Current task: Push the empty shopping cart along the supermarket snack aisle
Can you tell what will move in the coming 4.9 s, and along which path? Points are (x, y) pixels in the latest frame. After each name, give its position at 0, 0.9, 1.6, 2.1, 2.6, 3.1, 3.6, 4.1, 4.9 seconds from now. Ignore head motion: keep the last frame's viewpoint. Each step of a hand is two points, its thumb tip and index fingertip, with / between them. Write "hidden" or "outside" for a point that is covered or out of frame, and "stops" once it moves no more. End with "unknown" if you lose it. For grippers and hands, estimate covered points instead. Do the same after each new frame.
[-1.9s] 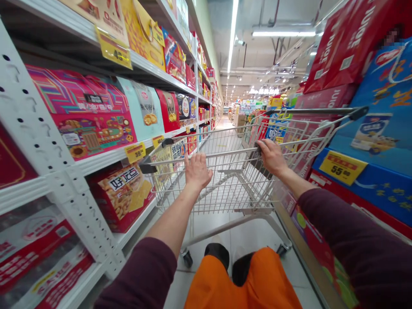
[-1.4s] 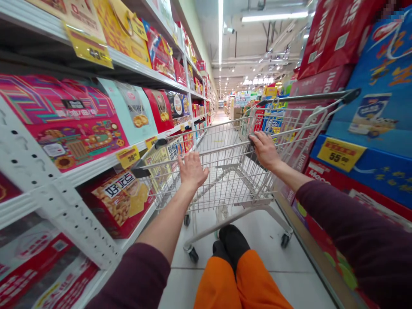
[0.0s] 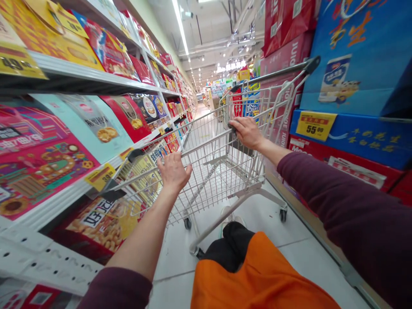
metal wire shopping cart: (211, 156) (219, 157) (222, 159) (220, 159) stops
dark gray cleaning cloth: (233, 126) (252, 120) (248, 122) (239, 127) (223, 133) (255, 118) (241, 124) stops
left hand: (189, 164)/(182, 154) (192, 163)/(180, 154) (200, 162)/(189, 147) (207, 162)/(200, 143) (209, 160)/(199, 143) (208, 160)/(199, 144) (206, 160)/(199, 144) (207, 160)/(200, 143) (201, 162)/(192, 147)
right hand: (237, 130)/(228, 123) (254, 124)/(245, 117) (251, 125)/(243, 118) (241, 132)/(232, 123) (226, 138)/(216, 131) (257, 123)/(250, 113) (245, 130)/(236, 122) stops

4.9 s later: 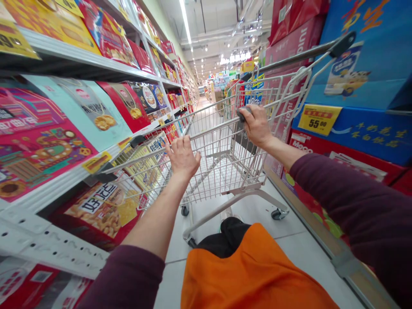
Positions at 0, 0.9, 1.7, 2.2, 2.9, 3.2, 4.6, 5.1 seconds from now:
dark gray cleaning cloth: (241, 115) (223, 121) (220, 122) (213, 126) (203, 130) (221, 123) (183, 137) (201, 131)
left hand: (198, 152)/(189, 136) (189, 154)/(180, 138) (187, 156)/(177, 141) (185, 157)/(177, 141) (181, 158)/(172, 143) (180, 159)/(170, 142) (174, 164)/(159, 149) (175, 165)/(163, 148)
right hand: (245, 121)/(236, 110) (226, 128)/(217, 119) (224, 130)/(213, 120) (220, 132)/(208, 125) (206, 137)/(195, 131) (226, 128)/(214, 121) (188, 147)/(175, 141) (204, 141)/(191, 133)

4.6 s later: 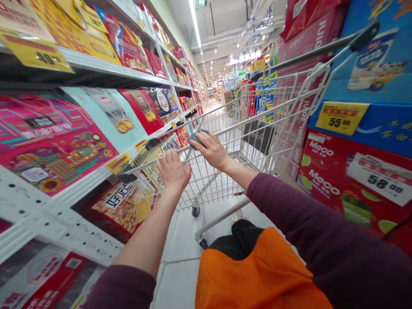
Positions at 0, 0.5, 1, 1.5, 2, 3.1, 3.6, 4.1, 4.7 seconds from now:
dark gray cleaning cloth: (196, 138) (213, 132) (219, 131) (194, 142) (220, 132) (179, 151) (183, 150) (172, 159) (160, 168)
left hand: (188, 164)/(174, 149) (189, 165)/(177, 149) (181, 165)/(171, 152) (186, 167)/(179, 151) (181, 169)/(170, 155) (175, 174)/(166, 157) (167, 178)/(158, 162) (170, 160)/(168, 151) (159, 170)/(152, 157)
right hand: (201, 147)/(188, 142) (216, 141)/(204, 134) (224, 136)/(212, 130) (197, 152)/(186, 146) (223, 137)/(213, 129) (184, 159)/(173, 153) (189, 157)/(178, 151) (182, 179)/(169, 174) (208, 153)/(204, 139)

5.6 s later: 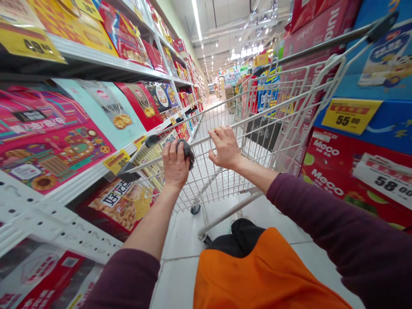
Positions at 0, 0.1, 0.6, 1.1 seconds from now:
left hand: (186, 158)/(182, 143) (187, 157)/(184, 143) (189, 155)/(186, 139) (179, 157)/(173, 142)
right hand: (209, 151)/(206, 132) (207, 153)/(203, 134) (218, 146)/(213, 128) (217, 146)/(212, 128)

